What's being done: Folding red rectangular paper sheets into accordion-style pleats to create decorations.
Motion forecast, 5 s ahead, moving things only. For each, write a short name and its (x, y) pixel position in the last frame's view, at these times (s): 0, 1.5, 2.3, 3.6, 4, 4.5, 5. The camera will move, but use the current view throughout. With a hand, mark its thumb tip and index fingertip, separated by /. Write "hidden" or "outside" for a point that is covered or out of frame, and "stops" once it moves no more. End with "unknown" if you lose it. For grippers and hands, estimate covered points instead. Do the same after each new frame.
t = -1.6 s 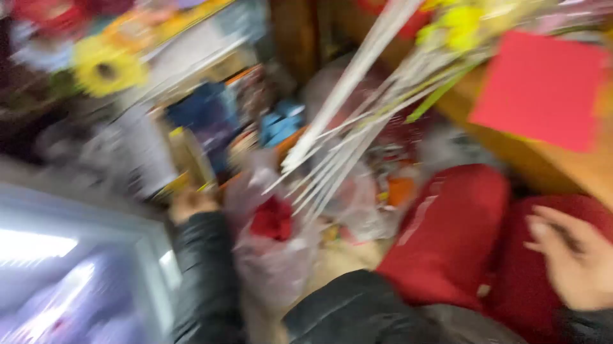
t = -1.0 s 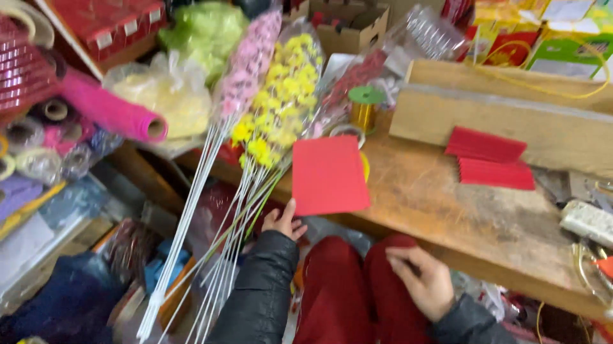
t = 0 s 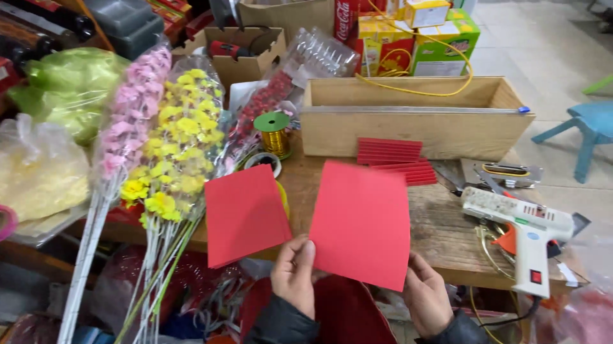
red paper sheet: (360, 225) (345, 202) stops
left hand: (309, 247)/(310, 240) (345, 238)/(342, 237) (387, 288)/(358, 236) (376, 303)/(355, 238) (373, 301)/(356, 238) (375, 298)/(356, 237) (383, 298)/(355, 237)
right hand: (399, 263)/(394, 248) (363, 235)/(360, 232) (375, 243)/(368, 230) (367, 262)/(366, 237) (366, 260)/(367, 236) (361, 262)/(358, 235) (375, 258)/(376, 236)

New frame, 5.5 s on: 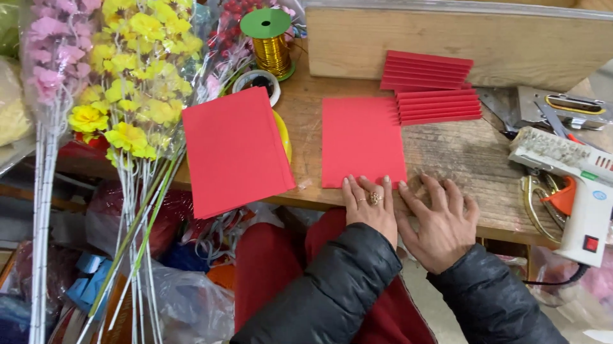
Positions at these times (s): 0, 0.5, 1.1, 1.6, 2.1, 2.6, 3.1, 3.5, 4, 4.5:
red paper sheet: (362, 141) (363, 144) (381, 186) (350, 122) (350, 151) (357, 144) (359, 148) (357, 150) stops
left hand: (385, 222)/(387, 180) (373, 230)/(322, 183) (408, 268)/(385, 248) (341, 239)/(330, 237) (353, 195)/(353, 188) (355, 182)/(355, 171) (357, 192)/(353, 186) (358, 203)/(356, 187) (362, 227)/(349, 195) (328, 216)/(328, 190)
right hand: (399, 213)/(400, 186) (397, 214)/(401, 185) (397, 233)/(391, 231) (411, 175)/(399, 152) (392, 191)/(386, 171) (386, 174)/(385, 163) (387, 183)/(387, 176) (385, 188)/(385, 181) (363, 218)/(358, 191) (367, 218)/(357, 190)

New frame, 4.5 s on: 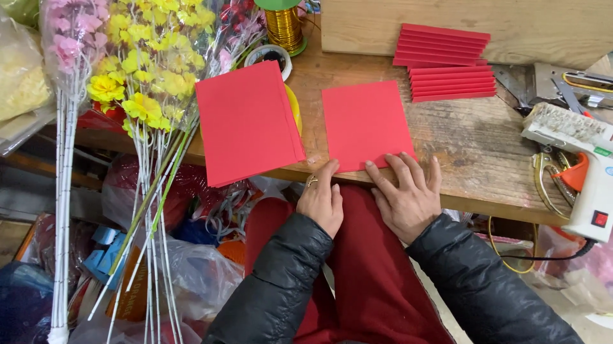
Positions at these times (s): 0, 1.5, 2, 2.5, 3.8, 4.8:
left hand: (336, 188)/(337, 162) (323, 190)/(332, 156) (326, 190)/(332, 159) (323, 195)/(335, 160) (317, 200)/(335, 177) (395, 192)/(413, 157)
right hand: (375, 190)/(366, 161) (347, 191)/(341, 166) (345, 194)/(342, 170) (343, 194)/(339, 171) (399, 189)/(405, 162) (418, 182)/(418, 160)

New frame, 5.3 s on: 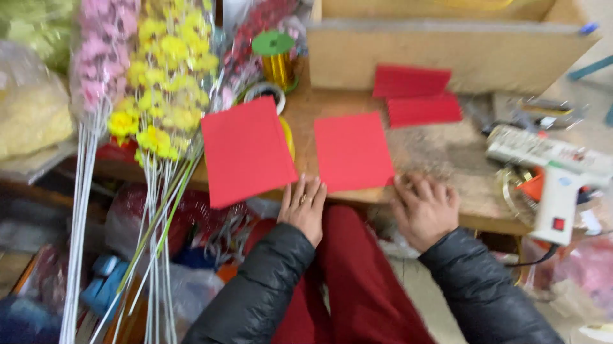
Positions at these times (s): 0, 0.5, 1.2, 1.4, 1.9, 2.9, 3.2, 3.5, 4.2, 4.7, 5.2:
red paper sheet: (353, 152) (360, 170) (351, 154) (353, 152) (355, 149) (356, 152) stops
left hand: (314, 217)/(323, 185) (339, 210)/(340, 197) (351, 197)/(350, 180) (350, 189)/(348, 183) (351, 184)/(347, 177) (354, 189)/(348, 186) (355, 189)/(347, 188) (354, 191)/(350, 184) (359, 210)/(355, 181) (373, 228)/(366, 182) (355, 226)/(330, 185)
right hand: (394, 203)/(396, 180) (365, 199)/(360, 194) (381, 189)/(373, 178) (377, 184)/(374, 176) (382, 171)/(379, 167) (382, 179)/(382, 172) (378, 187)/(371, 180) (368, 198)/(364, 181) (397, 194)/(392, 177) (397, 195)/(391, 176) (403, 204)/(400, 176)

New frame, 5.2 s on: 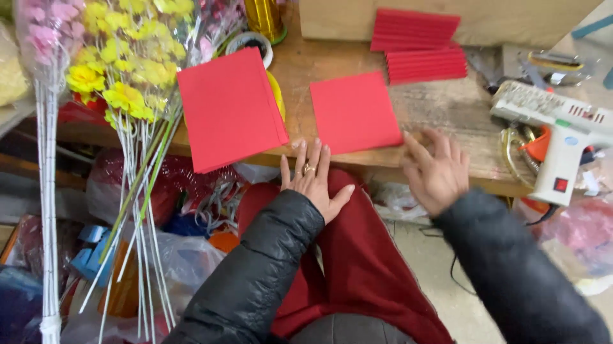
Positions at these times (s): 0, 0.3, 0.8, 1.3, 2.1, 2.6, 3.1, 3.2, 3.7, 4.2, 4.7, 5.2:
red paper sheet: (355, 113) (356, 115) (356, 115) (384, 98) (355, 115) stops
left hand: (351, 192)/(325, 149) (350, 186)/(325, 147) (321, 172)/(324, 151) (346, 173)/(352, 165) (347, 148)/(353, 136) (348, 151)/(345, 143) (349, 153)/(344, 147) (349, 154)/(344, 147) (339, 164)/(343, 145) (324, 168)/(327, 139) (308, 172)/(324, 140) (307, 173)/(323, 139)
right hand: (404, 167)/(402, 137) (399, 260)/(379, 250) (395, 270)/(389, 282) (386, 142)/(394, 124) (377, 147)/(377, 138) (380, 144)/(381, 139) (379, 146)/(379, 140) (379, 146)/(378, 140) (362, 158)/(357, 145) (348, 170)/(342, 144) (333, 164)/(324, 149) (338, 166)/(324, 151)

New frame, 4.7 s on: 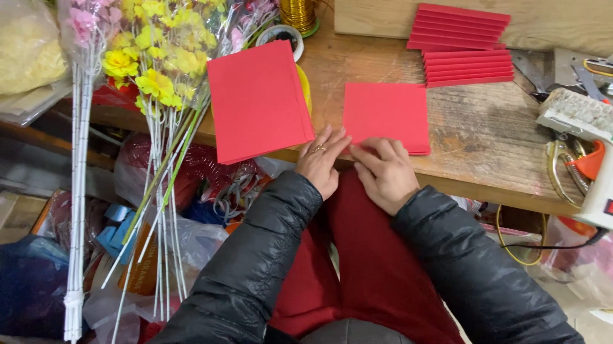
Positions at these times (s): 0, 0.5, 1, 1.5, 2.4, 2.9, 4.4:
red paper sheet: (386, 118) (386, 118) (386, 117) (385, 120) (385, 121) (401, 144) (374, 121)
left hand: (332, 170)/(351, 138) (330, 170)/(350, 137) (331, 180)/(350, 141) (327, 181)/(349, 143) (349, 181)/(344, 147) (392, 206)/(391, 186) (361, 152)/(359, 142)
right hand: (359, 164)/(351, 148) (364, 166)/(351, 150) (363, 170)/(354, 149) (419, 172)/(425, 147) (420, 179)/(427, 150) (397, 176)/(398, 175) (406, 141)/(408, 137)

